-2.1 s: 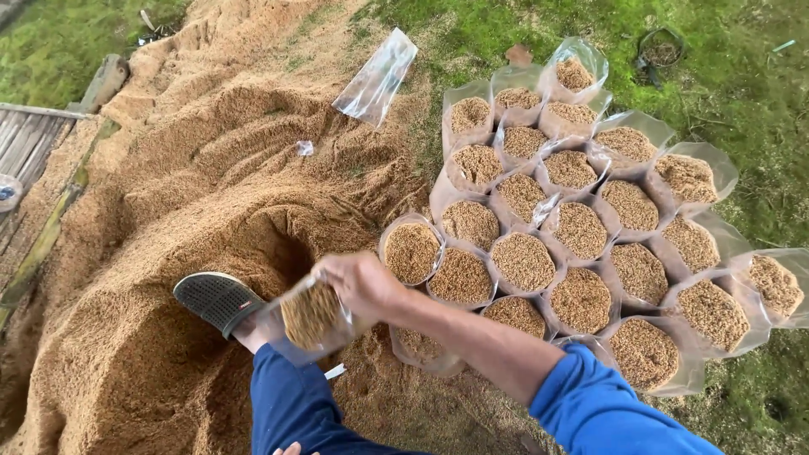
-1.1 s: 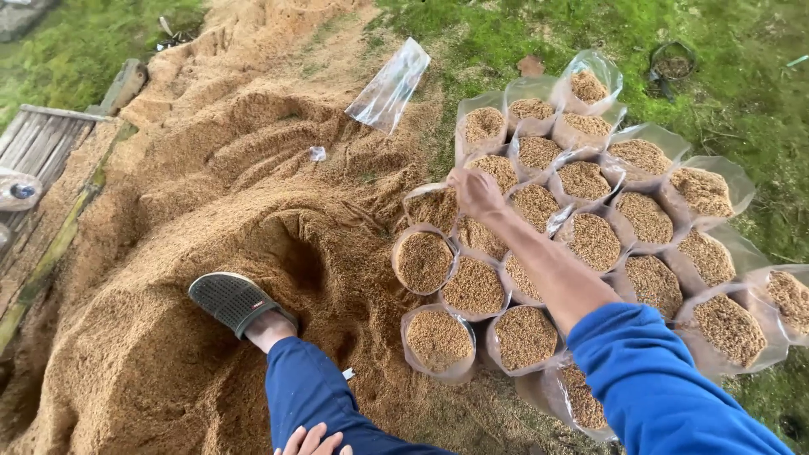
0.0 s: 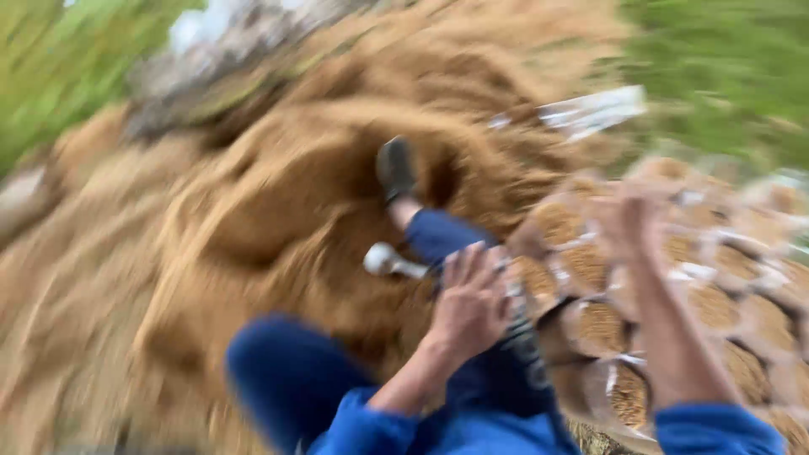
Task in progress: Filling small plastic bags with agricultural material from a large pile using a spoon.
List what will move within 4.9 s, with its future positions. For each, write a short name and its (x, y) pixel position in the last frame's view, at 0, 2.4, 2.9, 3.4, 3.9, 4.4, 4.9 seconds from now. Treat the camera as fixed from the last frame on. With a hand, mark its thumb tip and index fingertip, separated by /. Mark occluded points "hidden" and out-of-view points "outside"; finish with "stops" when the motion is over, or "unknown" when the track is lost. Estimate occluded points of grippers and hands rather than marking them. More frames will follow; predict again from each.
clear plastic bag: hidden outside outside outside (231, 326) (258, 303) (301, 311)
left hand: (513, 301)/(511, 265) outside outside outside (172, 349)/(181, 357) (172, 339)/(190, 362) (276, 314)/(275, 327)

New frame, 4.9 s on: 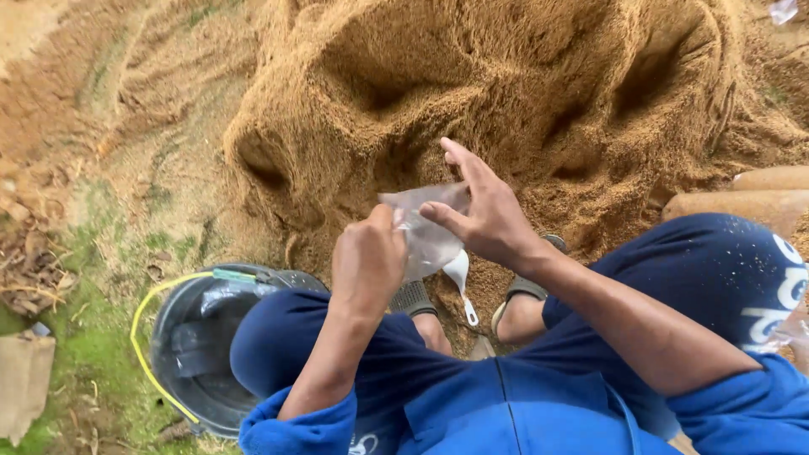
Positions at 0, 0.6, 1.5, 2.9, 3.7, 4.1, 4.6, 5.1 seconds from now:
clear plastic bag: (423, 227) (367, 210) (385, 216) (432, 222) (429, 210) (409, 204) (428, 212) (414, 202)
white plastic spoon: (460, 276) (460, 276) (452, 267) (446, 185) (501, 222) (485, 201) (480, 187) (471, 151)
left hand: (395, 223)/(389, 236) (328, 198)/(330, 214) (372, 217)/(357, 168) (422, 228)/(410, 197) (401, 232)/(403, 233) (407, 234)/(389, 223) (402, 234)/(390, 207) (413, 234)/(373, 198)
right hand: (428, 204)/(444, 140) (470, 290)/(484, 284) (463, 286)/(469, 286) (424, 215)/(474, 177) (476, 196)/(490, 210) (500, 216)/(499, 208) (477, 188)/(480, 181) (501, 168)/(500, 150)

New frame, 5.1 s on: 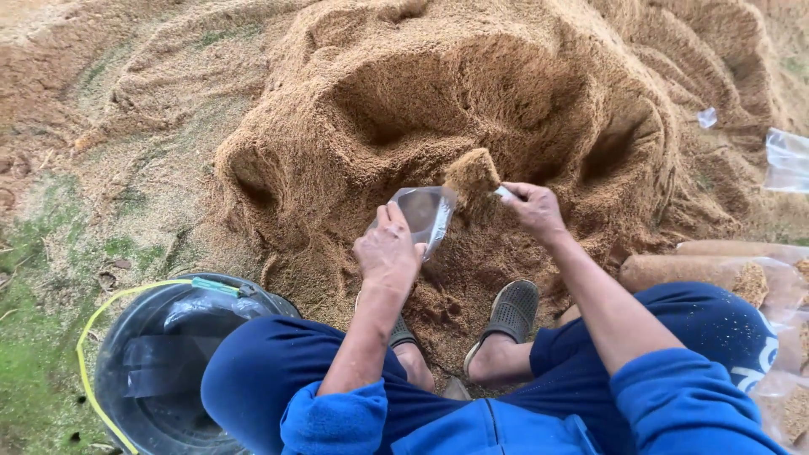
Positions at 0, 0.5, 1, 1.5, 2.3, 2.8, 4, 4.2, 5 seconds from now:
clear plastic bag: (422, 217) (423, 221) (419, 220) (402, 216) (410, 226) (408, 227) (411, 228) (419, 230) (417, 225)
white plastic spoon: (483, 178) (481, 165) (436, 205) (500, 170) (467, 203) (478, 187) (443, 197) (421, 193) (419, 183)
left hand: (420, 246)/(385, 207) (428, 245)/(394, 202) (429, 249)/(391, 204) (411, 226)/(395, 229) (394, 236)/(403, 237) (393, 231)/(402, 229) (402, 230)/(403, 221) (399, 235)/(404, 220) (382, 234)/(380, 234)
right hand: (502, 199)/(501, 184) (520, 189)/(513, 168) (477, 221)/(457, 218) (523, 199)/(520, 193) (484, 228)/(481, 219) (509, 207)/(501, 203) (458, 228)/(460, 233) (439, 220)/(443, 232) (443, 214)/(450, 225)

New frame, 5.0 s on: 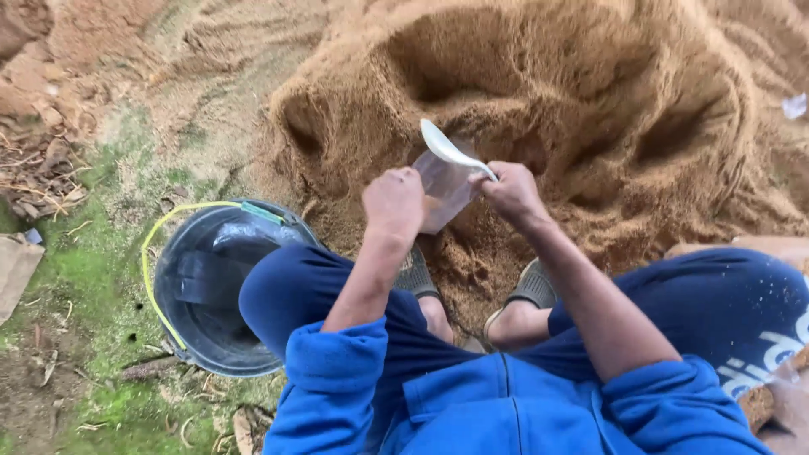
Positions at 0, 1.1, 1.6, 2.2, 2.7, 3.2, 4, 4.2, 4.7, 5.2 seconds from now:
white plastic spoon: (449, 148) (481, 184) (485, 152) (452, 155) (488, 134) (545, 177) (534, 176) stops
left hand: (408, 195)/(406, 195) (407, 194)/(409, 202) (404, 194)/(416, 191) (413, 198)/(420, 186) (413, 203)/(414, 200) (401, 199)/(408, 198) (395, 203)/(405, 200) (394, 203)/(403, 199) (390, 198)/(399, 201) (396, 203)/(402, 203)
right hand: (470, 181)/(475, 193) (482, 211)/(481, 215) (510, 184)/(505, 190) (522, 180)/(519, 188) (543, 170)/(542, 166) (565, 211)/(561, 209) (513, 193)/(517, 184) (507, 197)/(507, 191) (497, 182)/(501, 181) (505, 182)/(499, 170)

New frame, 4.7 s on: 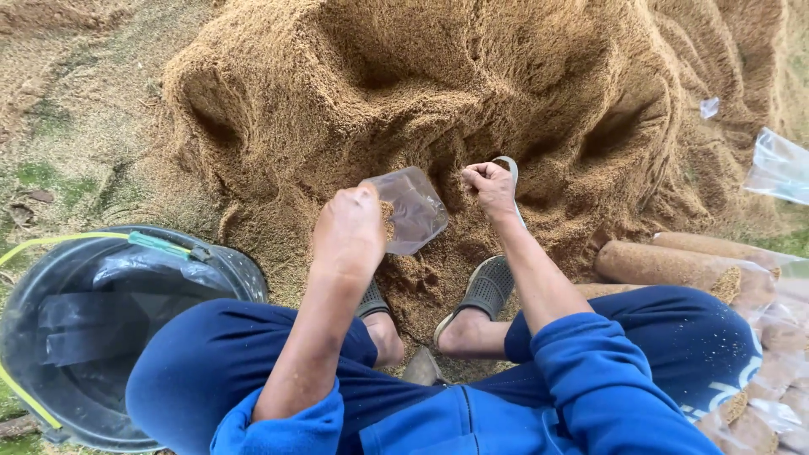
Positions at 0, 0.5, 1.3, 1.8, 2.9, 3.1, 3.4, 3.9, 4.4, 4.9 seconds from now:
white plastic spoon: (509, 174) (509, 174) (509, 174) (509, 174) (492, 145) (485, 149) (483, 151) (477, 167) (467, 156) (482, 152)
left hand: (355, 208)/(365, 208) (360, 210)/(367, 209) (362, 214)/(368, 213) (363, 211)/(367, 212) (360, 209)/(364, 210) (358, 209)/(361, 211) (358, 207)/(362, 209) (355, 207)/(365, 205) (373, 205)/(382, 204) (379, 205)/(384, 201)
right hand: (464, 170)/(468, 168) (474, 171)/(468, 157) (477, 164)/(469, 164) (480, 176)/(486, 163) (491, 166)/(484, 151) (487, 170)/(477, 156) (502, 179)/(498, 179) (475, 178)/(473, 174) (485, 173)/(485, 170) (521, 165)/(514, 154)

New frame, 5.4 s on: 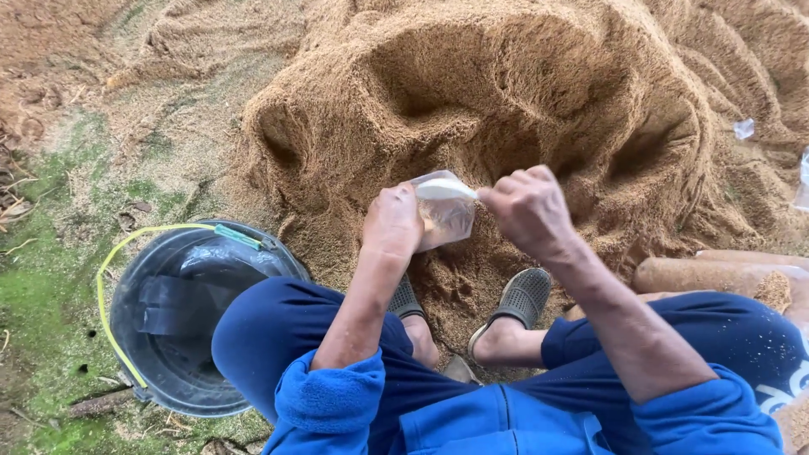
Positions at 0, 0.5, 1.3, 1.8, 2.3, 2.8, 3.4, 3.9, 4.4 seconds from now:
white plastic spoon: (447, 191) (533, 181) (490, 191) (490, 161) (483, 165) (462, 174) (513, 208) (481, 205) (489, 176)
right hand: (493, 192)/(484, 197) (553, 199)/(552, 197) (495, 199)/(495, 194) (517, 180)/(514, 173) (531, 180)/(520, 173) (514, 179)/(505, 178) (523, 228)/(521, 225) (489, 221)/(488, 214) (515, 193)/(513, 186)

